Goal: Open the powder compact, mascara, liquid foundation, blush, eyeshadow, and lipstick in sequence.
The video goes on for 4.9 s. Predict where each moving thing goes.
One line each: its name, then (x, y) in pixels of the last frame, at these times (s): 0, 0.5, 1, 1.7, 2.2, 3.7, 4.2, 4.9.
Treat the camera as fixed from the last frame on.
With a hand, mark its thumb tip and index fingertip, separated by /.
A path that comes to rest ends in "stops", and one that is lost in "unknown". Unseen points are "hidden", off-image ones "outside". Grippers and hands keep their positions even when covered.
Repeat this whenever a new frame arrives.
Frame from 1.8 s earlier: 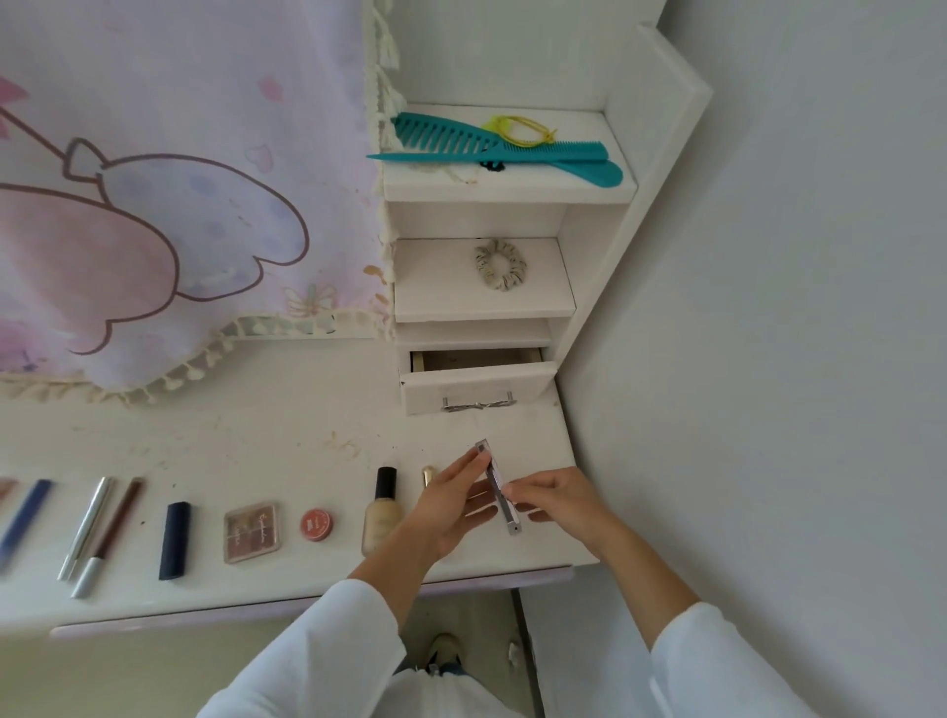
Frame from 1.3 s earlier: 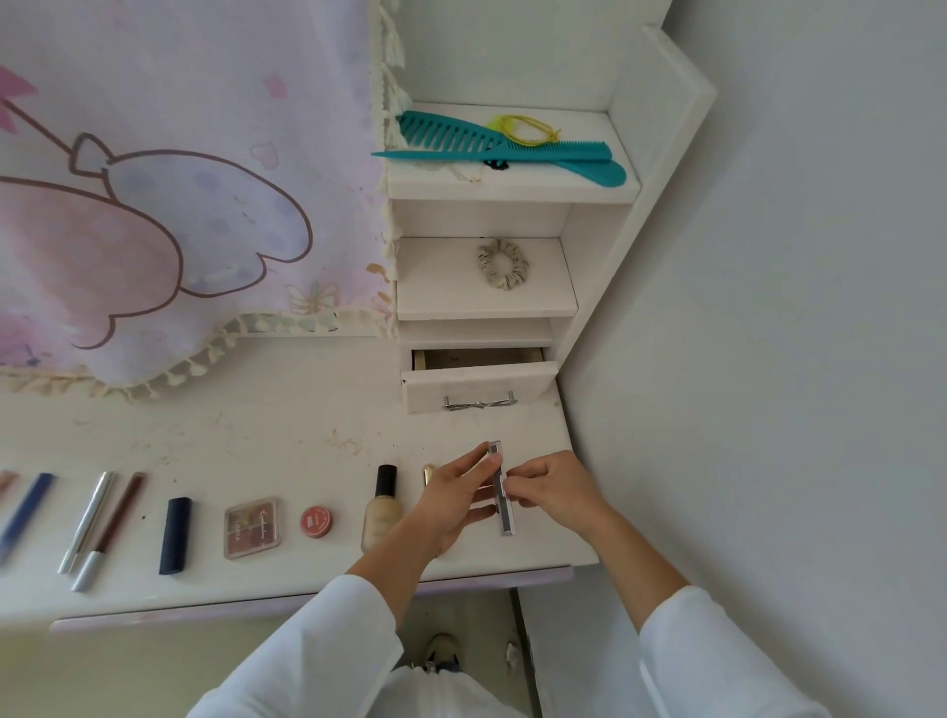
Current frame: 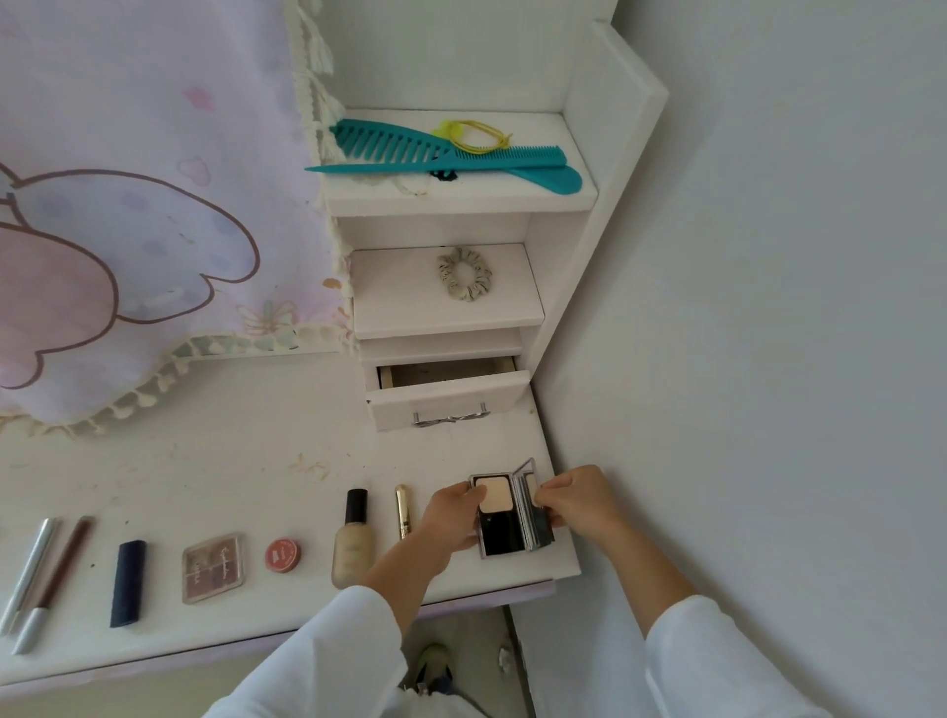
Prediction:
gold mascara: (402, 509) (402, 509) (402, 509) (388, 523) (400, 522) (409, 495) stops
left hand: (481, 489)/(486, 489) (487, 502)/(489, 497) (477, 498)/(469, 481) (406, 525)/(385, 542) (413, 531)/(400, 547) (418, 495)/(411, 519) (424, 493)/(414, 518) (420, 497)/(410, 525)
right hand: (540, 505)/(534, 508) (535, 500)/(537, 495) (527, 487)/(532, 476) (395, 492)/(419, 495) (414, 484)/(412, 485) (429, 471)/(419, 462) (416, 453)/(438, 462) (419, 460)/(437, 456)

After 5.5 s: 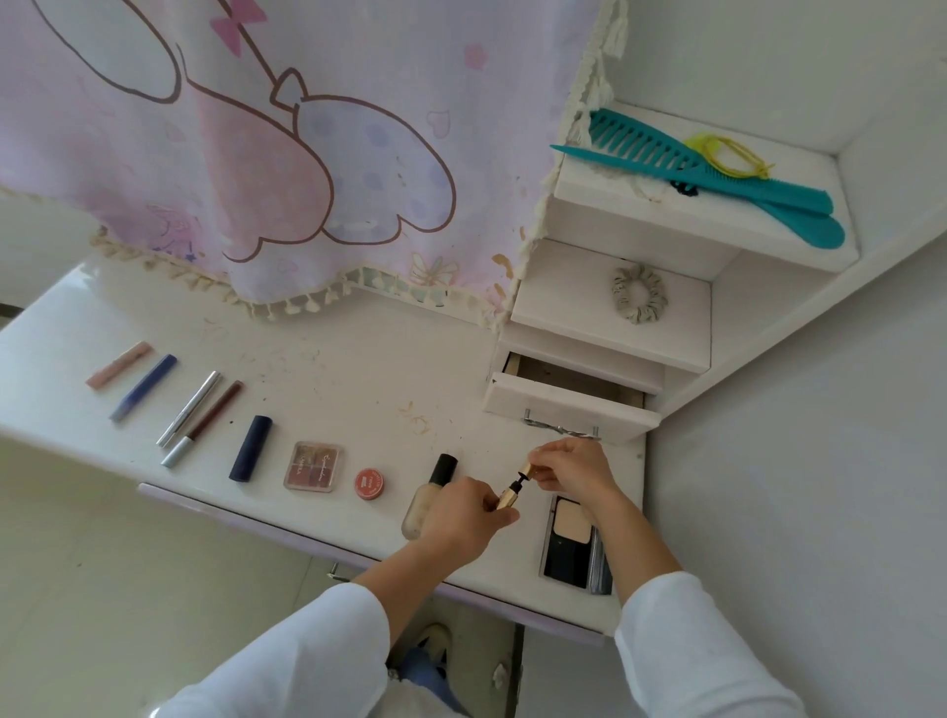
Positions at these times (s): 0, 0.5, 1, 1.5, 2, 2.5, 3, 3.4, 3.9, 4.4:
gold mascara: (515, 487) (520, 488) (520, 488) (511, 483) (463, 510) stops
foundation bottle with black cap: (428, 497) (428, 497) (428, 497) (428, 497) (425, 479) (418, 489) (413, 473) (409, 473) (418, 481) (412, 476)
left hand: (513, 500)/(493, 515) (522, 507)/(504, 505) (524, 510)/(502, 508) (513, 493)/(490, 481) (438, 483)/(426, 463) (437, 503)/(419, 518) (442, 487)/(427, 471) (447, 481)/(433, 463) (457, 491)/(443, 477) (456, 490)/(445, 480)
right hand: (531, 457)/(533, 456) (529, 457)/(537, 453) (529, 459)/(537, 459) (527, 457)/(540, 456) (468, 450)/(479, 444) (445, 455)/(445, 472) (431, 435)/(457, 442) (435, 430)/(458, 431) (442, 469)/(461, 459) (437, 473)/(456, 448)

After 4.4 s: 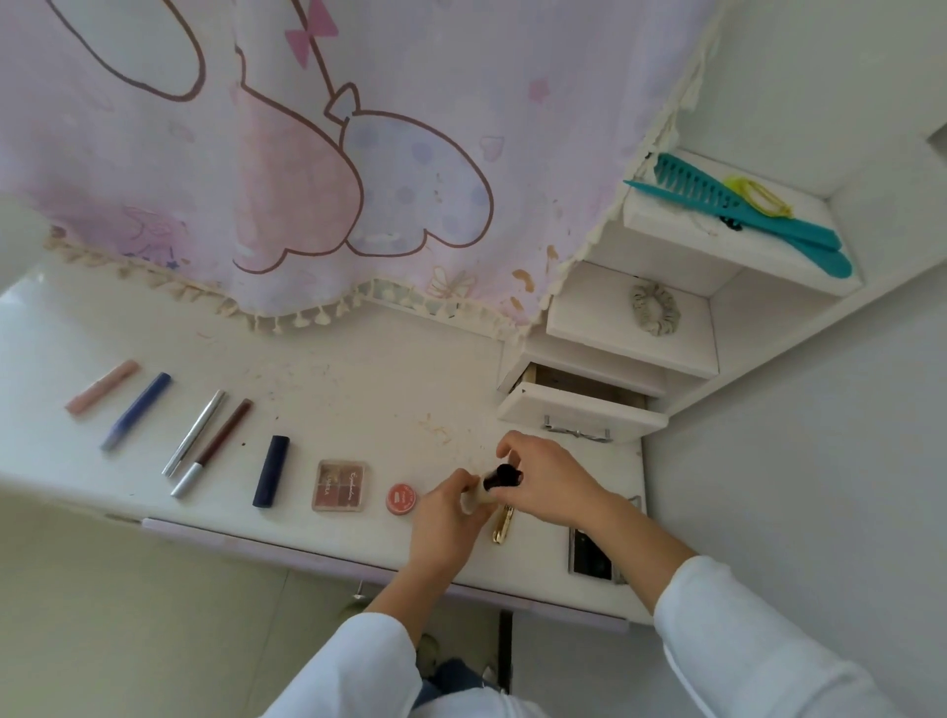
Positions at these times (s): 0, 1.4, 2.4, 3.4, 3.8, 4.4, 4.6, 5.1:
small round blush pot: (402, 502) (402, 502) (402, 502) (402, 502) (402, 502) (398, 506) (390, 501) (383, 483)
round coral blush lid: (401, 497) (401, 497) (401, 497) (401, 497) (401, 497) (399, 503) (392, 500) (386, 483)
left hand: (495, 498)/(482, 489) (495, 498)/(487, 489) (496, 499)/(485, 487) (496, 509)/(479, 477) (401, 524)/(398, 505) (353, 518)/(368, 518) (366, 487)/(378, 507) (375, 473)/(393, 485)
right hand: (488, 483)/(498, 457) (487, 479)/(506, 463) (493, 477)/(498, 463) (494, 482)/(487, 451) (430, 469)/(420, 446) (386, 516)/(398, 484) (376, 515)/(396, 482) (366, 493)/(382, 463)

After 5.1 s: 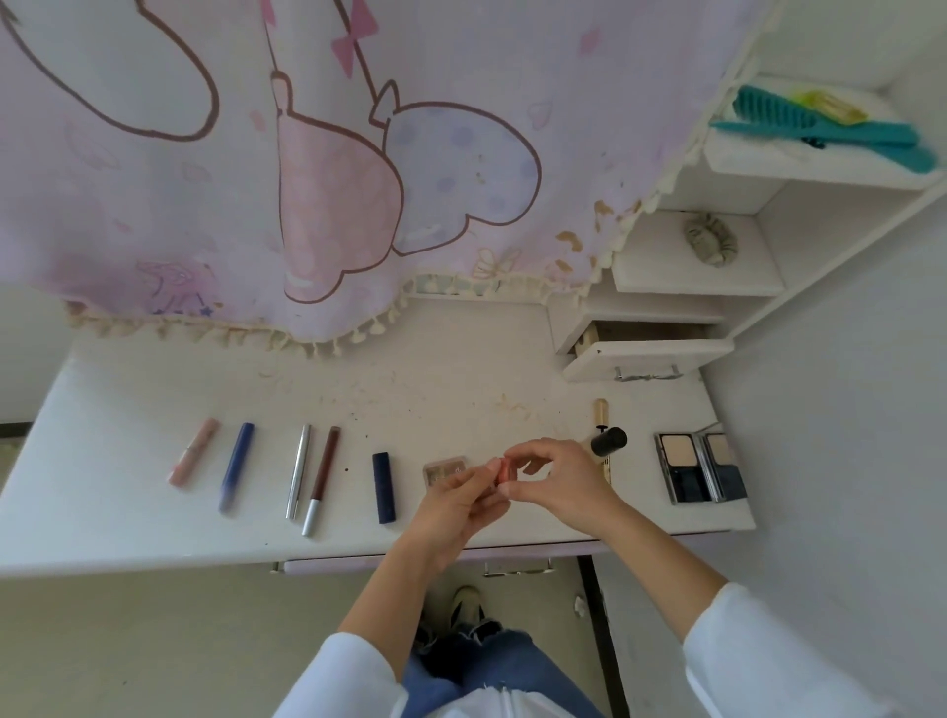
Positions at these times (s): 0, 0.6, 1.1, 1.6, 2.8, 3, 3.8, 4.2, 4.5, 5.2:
small round blush pot: (502, 472) (504, 460) (501, 448) (479, 418) stops
round coral blush lid: (507, 472) (512, 459) (507, 447) (519, 426) (509, 433) stops
clear square eyeshadow palette: (444, 472) (444, 472) (444, 472) (444, 472) (444, 472) (451, 480) (469, 481) (475, 468) (471, 468) (469, 481)
left hand: (498, 466)/(516, 472) (499, 446)/(520, 460) (495, 436)/(513, 447) (482, 409)/(487, 405) (440, 444)/(438, 428) (437, 474)/(431, 452) (438, 470)/(444, 468) (446, 447)/(463, 448) (446, 437)/(467, 445) (462, 449)/(451, 443)
right hand: (498, 487)/(499, 455) (502, 479)/(506, 432) (495, 459)/(501, 437) (505, 439)/(517, 412) (490, 446)/(494, 430) (482, 466)/(479, 454) (482, 476)/(481, 473) (485, 467)/(484, 469) (477, 461)/(475, 473) (467, 476)/(458, 480)

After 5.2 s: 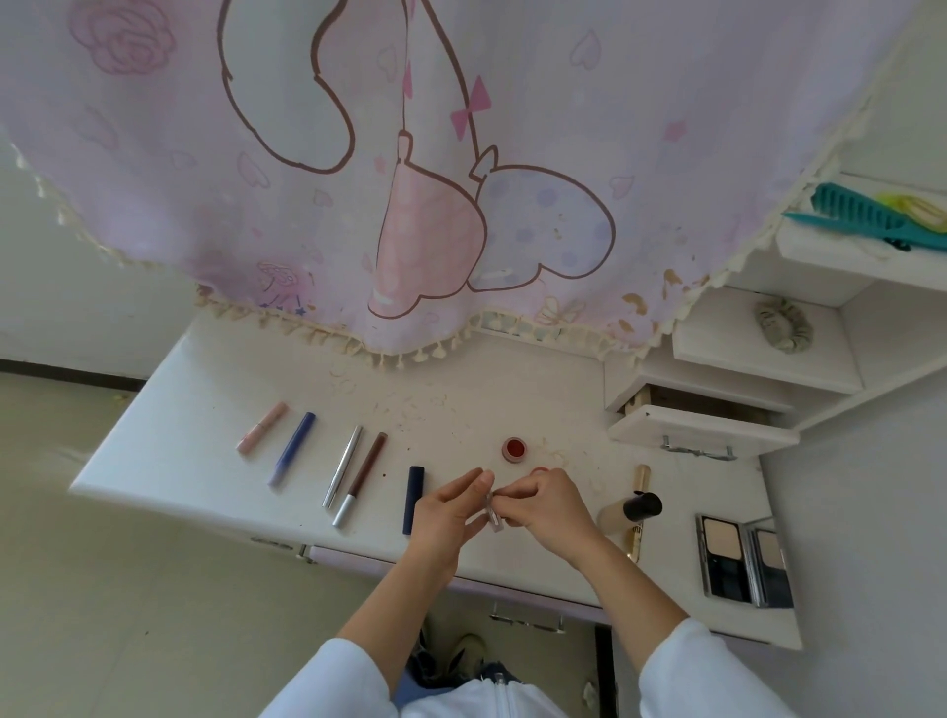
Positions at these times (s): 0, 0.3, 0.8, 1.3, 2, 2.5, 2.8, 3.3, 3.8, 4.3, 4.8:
navy lipstick: (411, 514) (411, 514) (411, 514) (411, 514) (411, 514) (411, 514) (411, 514) (409, 508) (418, 490) (420, 486) (425, 480)
navy lipstick cap: (416, 483) (416, 483) (416, 483) (416, 483) (416, 483) (416, 483) (416, 483) (425, 485) (436, 474) (440, 467) (455, 445)
left hand: (492, 477)/(483, 472) (495, 479)/(488, 471) (489, 473)/(492, 482) (479, 493)/(493, 499) (496, 510)/(485, 500) (470, 487)/(461, 465) (427, 503)/(395, 489) (417, 511)/(407, 508) (432, 486)/(437, 501) (435, 473)/(445, 480) (441, 486)/(436, 474)
right hand: (493, 504)/(483, 505) (495, 506)/(487, 505) (509, 495)/(505, 493) (540, 517)/(533, 519) (555, 531)/(558, 513) (515, 499)/(517, 484) (457, 481)/(447, 459) (421, 471)/(434, 465) (433, 467)/(432, 460) (439, 454)/(437, 450) (461, 437)/(457, 427)

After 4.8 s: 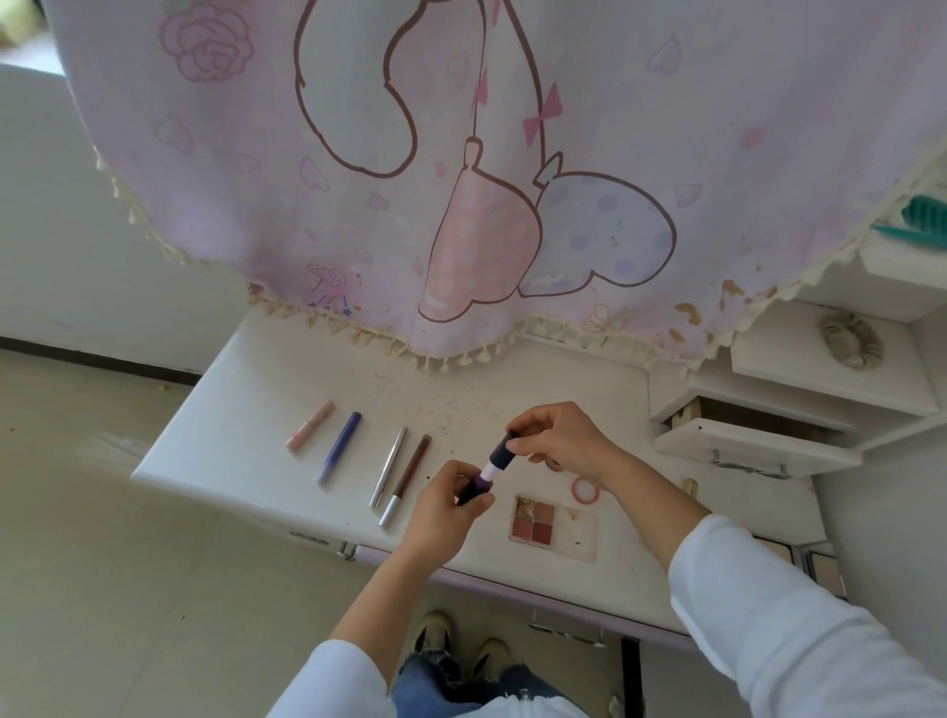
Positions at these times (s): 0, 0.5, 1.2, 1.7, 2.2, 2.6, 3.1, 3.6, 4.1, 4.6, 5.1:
navy lipstick: (475, 486) (486, 471) stops
navy lipstick cap: (505, 452) (527, 455) (528, 468) stops
dark red lip gloss with silver cap: (405, 480) (405, 480) (405, 480) (405, 480) (411, 487) (401, 478) (377, 447) (405, 434) (416, 433) stops
left hand: (490, 492)/(485, 480) (498, 475)/(491, 467) (499, 482)/(489, 458) (390, 507)/(380, 501) (386, 520)/(381, 525) (366, 486)/(361, 493) (382, 444)/(383, 434) (409, 438)/(409, 428) (424, 435)/(422, 432) stops
right hand: (512, 444)/(507, 433) (540, 459)/(528, 441) (525, 469)/(521, 444) (451, 445)/(438, 428) (419, 485)/(401, 474) (415, 472)/(412, 456) (410, 488)/(400, 466) (400, 391)/(414, 404) (423, 403)/(422, 408) (432, 416)/(428, 406) (421, 399)/(438, 413)

